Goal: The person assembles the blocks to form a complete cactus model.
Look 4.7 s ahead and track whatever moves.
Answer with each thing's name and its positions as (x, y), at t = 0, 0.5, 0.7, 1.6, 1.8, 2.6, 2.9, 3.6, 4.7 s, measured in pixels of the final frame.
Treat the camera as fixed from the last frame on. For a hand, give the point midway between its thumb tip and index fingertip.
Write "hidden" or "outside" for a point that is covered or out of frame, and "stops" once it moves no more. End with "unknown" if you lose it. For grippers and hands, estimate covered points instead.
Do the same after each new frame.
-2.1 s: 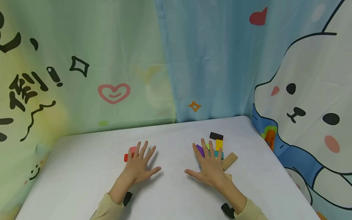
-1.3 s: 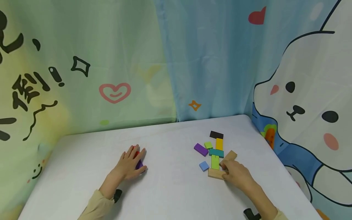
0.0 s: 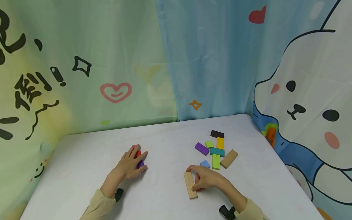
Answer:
tan wooden plank block: (229, 158) (229, 159) (228, 160) (185, 159) (185, 161) stops
small lime green square block: (209, 144) (209, 144) (209, 144) (209, 144) (209, 144) (209, 143) (209, 144) (181, 148) (182, 149)
purple rectangular block: (202, 149) (202, 149) (202, 149) (202, 149) (202, 149) (202, 149) (202, 149) hidden (186, 138)
left hand: (152, 158) (152, 158) (153, 158) (152, 157) (152, 156) (192, 173) (192, 174) (191, 175) (192, 169)
right hand: (192, 179) (233, 153) (233, 155) (187, 150) (187, 153) (212, 142) (212, 142) (186, 145) (189, 134)

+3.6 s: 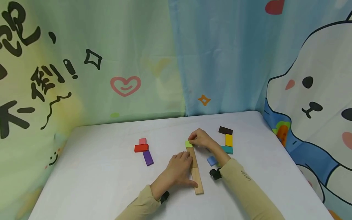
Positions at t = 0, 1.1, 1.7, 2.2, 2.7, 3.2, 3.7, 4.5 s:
purple rectangular block: hidden (194, 133) (185, 135) (186, 135) (189, 137) stops
dark brown rectangular block: (225, 131) (225, 131) (225, 131) (225, 131) (225, 131) (225, 131) (223, 130) (187, 125)
right hand: (194, 140) (196, 130) (187, 132) (188, 132) (191, 134) (192, 133) (225, 128) (190, 121)

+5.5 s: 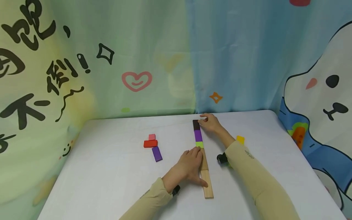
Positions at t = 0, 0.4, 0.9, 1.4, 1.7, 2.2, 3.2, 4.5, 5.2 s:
small light blue square block: hidden (222, 161) (215, 146) (199, 116) (197, 117) stops
long lime green block: (232, 162) (232, 162) (232, 162) (232, 162) (232, 162) (232, 162) (232, 162) (213, 150) (217, 150)
right hand: (203, 120) (222, 152) (218, 140) (203, 114) (200, 114) (199, 115) (219, 140) (213, 150) (235, 147)

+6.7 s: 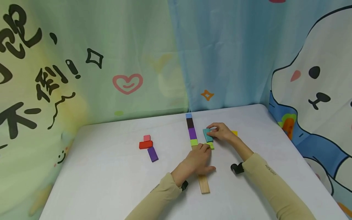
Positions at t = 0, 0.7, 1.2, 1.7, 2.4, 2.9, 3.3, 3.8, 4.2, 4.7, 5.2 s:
yellow rectangular block: (235, 133) (235, 133) (235, 133) (221, 127) (205, 120) (205, 125) stops
purple rectangular block: (153, 154) (153, 154) (153, 154) (153, 154) (153, 154) (153, 154) (153, 154) (153, 154) (157, 152) (162, 149) (181, 142)
left hand: (216, 157) (215, 157) (216, 158) (216, 158) (216, 158) (215, 158) (216, 158) (215, 155) (170, 150) (163, 149) (183, 142)

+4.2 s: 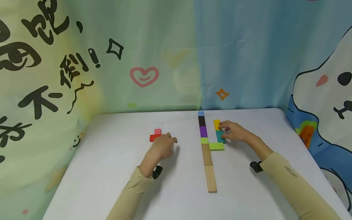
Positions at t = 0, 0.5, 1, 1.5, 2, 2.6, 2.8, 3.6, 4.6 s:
purple rectangular block: (167, 147) (173, 145) (192, 140) stops
red rectangular block: (155, 137) (155, 137) (155, 137) (155, 137) (155, 137) (155, 137) (161, 135) (184, 127) (188, 130)
left hand: (180, 146) (174, 144) (194, 140) (199, 139) (199, 138) (180, 130) unknown

